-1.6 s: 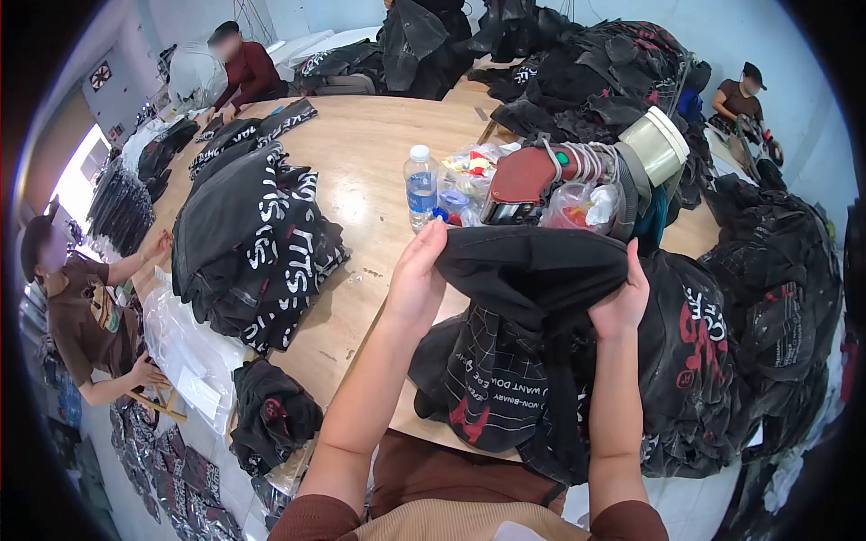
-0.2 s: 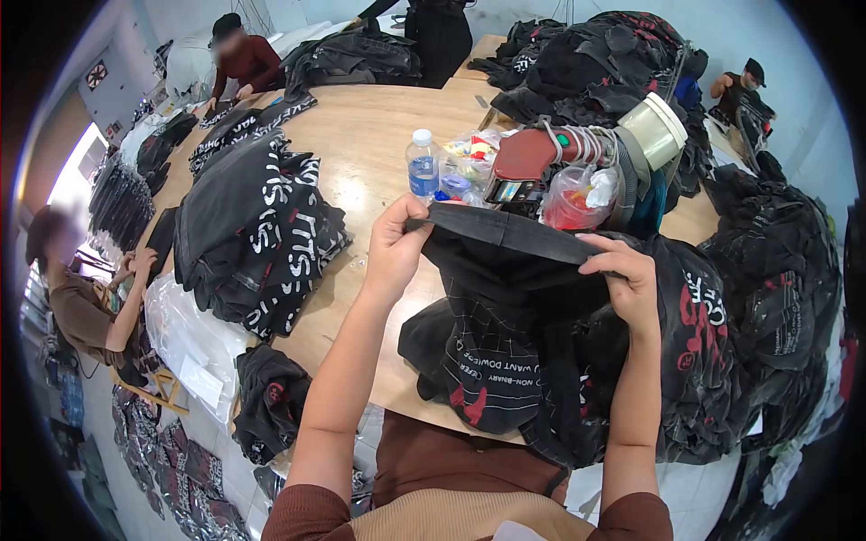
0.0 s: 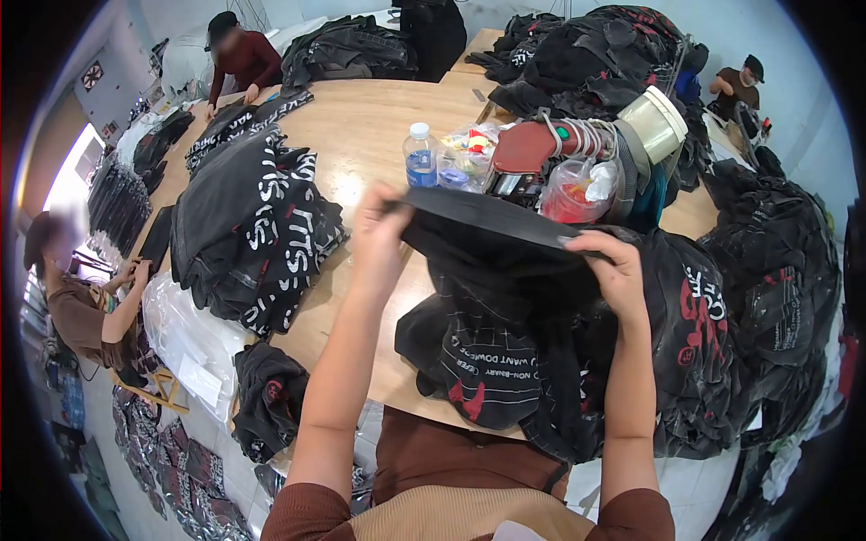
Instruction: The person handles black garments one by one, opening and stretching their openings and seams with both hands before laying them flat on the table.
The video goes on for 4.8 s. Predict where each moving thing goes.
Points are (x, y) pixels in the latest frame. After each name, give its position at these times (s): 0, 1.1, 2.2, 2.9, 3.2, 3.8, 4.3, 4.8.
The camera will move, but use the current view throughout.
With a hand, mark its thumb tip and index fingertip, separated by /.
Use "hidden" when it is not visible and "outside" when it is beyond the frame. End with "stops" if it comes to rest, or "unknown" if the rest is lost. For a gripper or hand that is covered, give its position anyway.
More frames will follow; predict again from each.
black printed hoodie: (494, 318) (411, 354) hidden hidden hidden hidden hidden hidden
black printed hoodie: (568, 392) (568, 392) (568, 392) (533, 369) (513, 358) (428, 380) (442, 365) (456, 351)
left hand: (409, 206)/(396, 205) (439, 437)/(427, 428) (488, 415)/(496, 389) (324, 335)/(343, 343) (472, 376)/(462, 378) (205, 361)/(228, 347) (200, 376)/(212, 339) (333, 333)/(327, 318)
right hand: (585, 254)/(571, 246) (432, 385)/(422, 355) (658, 313)/(675, 314) (668, 303)/(678, 313) (568, 374)/(586, 340) (556, 356)/(557, 347) (649, 314)/(647, 312) (526, 455)/(523, 445)

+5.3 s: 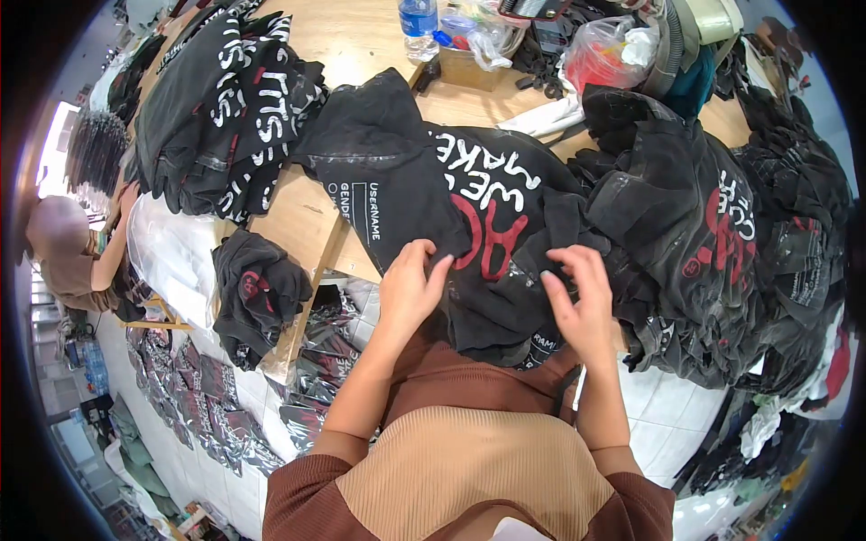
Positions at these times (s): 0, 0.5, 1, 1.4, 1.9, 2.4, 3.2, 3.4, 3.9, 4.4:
black printed hoodie: (467, 223) (464, 214) (490, 220) (509, 160) (519, 170) (521, 163) (501, 165) (505, 161) (527, 180) (553, 206)
left hand: (447, 258)/(432, 250) (472, 260)/(472, 253) (411, 150)/(420, 126) (438, 4)/outside (444, 42)/(470, 23) (470, 19)/(480, 5) (379, 16)/outside (384, 15)/outside (414, 40)/(487, 22) (481, 61)/(515, 58)
right hand: (548, 278)/(557, 255) (480, 262)/(489, 192) (583, 143)/(580, 103) (597, 25)/(592, 26) (626, 62)/(627, 42) (616, 40)/(615, 34) (590, 31)/(545, 21) (593, 31)/(552, 13) (630, 61)/(595, 47) (685, 97)/(658, 76)

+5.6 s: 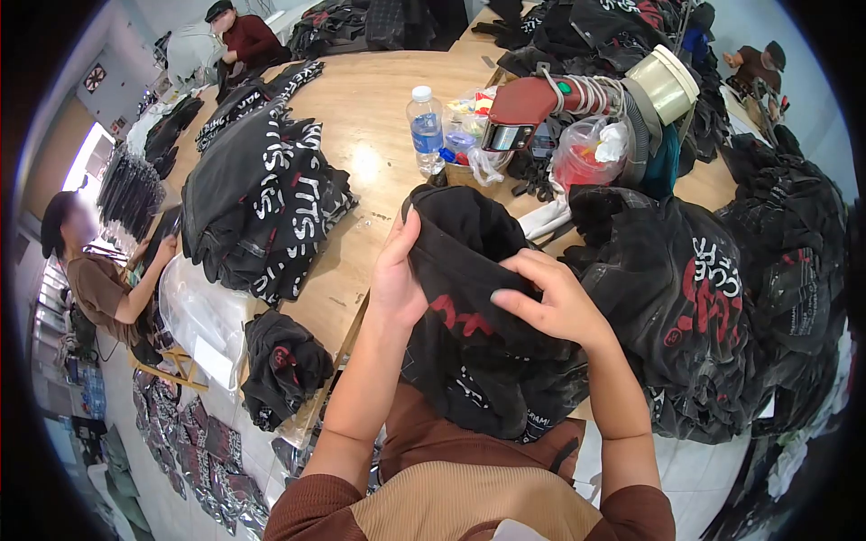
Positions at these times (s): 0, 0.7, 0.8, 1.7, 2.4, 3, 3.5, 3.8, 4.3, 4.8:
black printed hoodie: (480, 318) (489, 294) (494, 286) (492, 302) (486, 283) (488, 322) (463, 330) (470, 329) stops
left hand: (413, 213)/(439, 197) (409, 142)/(412, 133) (418, 128)/(428, 125) (442, 233)/(429, 213) (425, 140)/(416, 131) (413, 271)/(417, 270) (375, 340)/(381, 327) (452, 277)/(449, 261) (442, 344)/(448, 331) (491, 387)/(483, 376)
right hand: (503, 295)/(500, 274) (526, 168)/(500, 157) (531, 161)/(506, 149) (558, 201)/(591, 208) (522, 148)/(551, 169) (563, 304)/(583, 301) (531, 350)/(526, 349) (516, 344)/(510, 342) (550, 331)/(524, 330) (470, 377)/(479, 350)

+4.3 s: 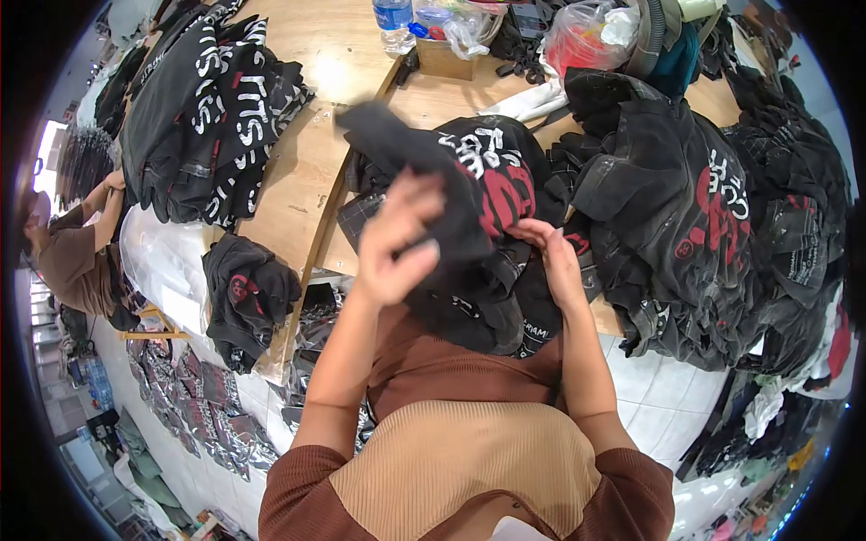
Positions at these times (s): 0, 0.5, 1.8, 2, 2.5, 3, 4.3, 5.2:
black printed hoodie: (467, 223) (459, 226) (450, 206) (464, 178) (450, 143) (474, 149) (495, 157) (492, 167)
left hand: (422, 246)/(429, 229) (484, 296)/(474, 283) (386, 174)/(366, 161) (355, 101)/(344, 76) (301, 11)/outside (325, 12)/outside outside (394, 36)/(410, 20)
right hand: (552, 228)/(519, 225) (460, 286)/(469, 252) (529, 165)/(527, 133) (542, 93)/(577, 85) (612, 22)/(636, 24) (506, 85)/(516, 58) (529, 16)/(525, 30) (548, 59)/(548, 33)

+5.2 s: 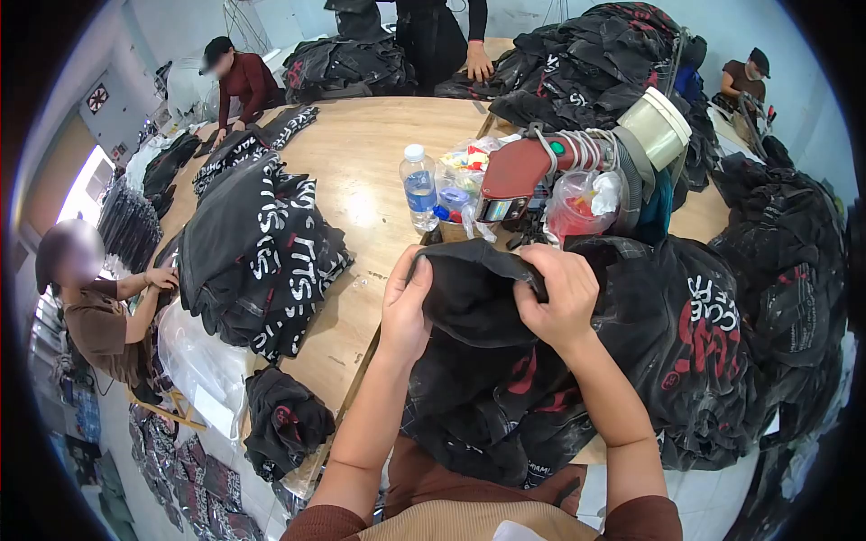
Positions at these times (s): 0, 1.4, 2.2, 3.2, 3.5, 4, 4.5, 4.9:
black printed hoodie: (490, 362) (499, 350) (497, 361) (436, 373) (444, 388) (441, 374) (442, 375) (462, 382)
left hand: (423, 263)/(435, 248) (431, 220)/(465, 217) (449, 225)/(480, 221) (480, 431)/(476, 384) (429, 387)/(451, 380) (473, 413)/(477, 408) (485, 397)/(478, 387) (422, 287)/(429, 280)
right hand: (534, 270)/(531, 256) (576, 220)/(539, 215) (582, 226)/(555, 216) (553, 363)/(553, 371) (522, 417)/(529, 414) (496, 409)/(507, 388) (518, 393)/(522, 381) (547, 297)/(544, 287)

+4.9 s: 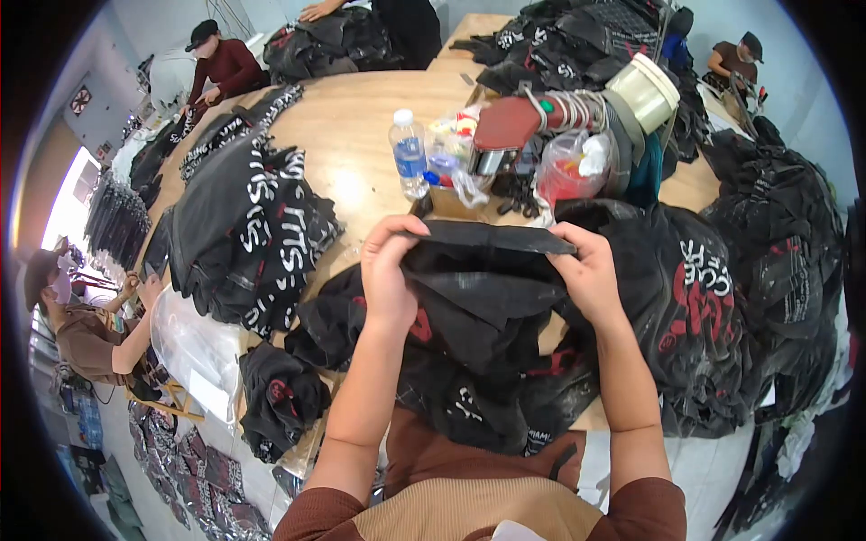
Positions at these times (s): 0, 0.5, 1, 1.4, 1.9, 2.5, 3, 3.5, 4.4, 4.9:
black printed hoodie: (460, 338) (477, 300) (476, 299) (472, 312) (473, 306) (486, 309) (436, 350) (437, 339) (431, 345) (445, 358)
left hand: (416, 241)/(423, 233) (421, 170)/(426, 162) (416, 173)/(416, 172) (423, 210)/(431, 202) (380, 170)/(428, 170) (412, 178)/(458, 176) (405, 399)/(430, 423) (408, 383)/(436, 394) (464, 389)/(460, 382) (302, 370)/(304, 360)
right hand: (542, 250)/(538, 240) (551, 179)/(532, 183) (549, 187)/(536, 186) (545, 225)/(541, 204) (543, 173)/(516, 176) (575, 180)/(538, 182) (586, 305)/(546, 316) (562, 297)/(560, 288) (491, 368)/(495, 346) (584, 374)/(582, 365)

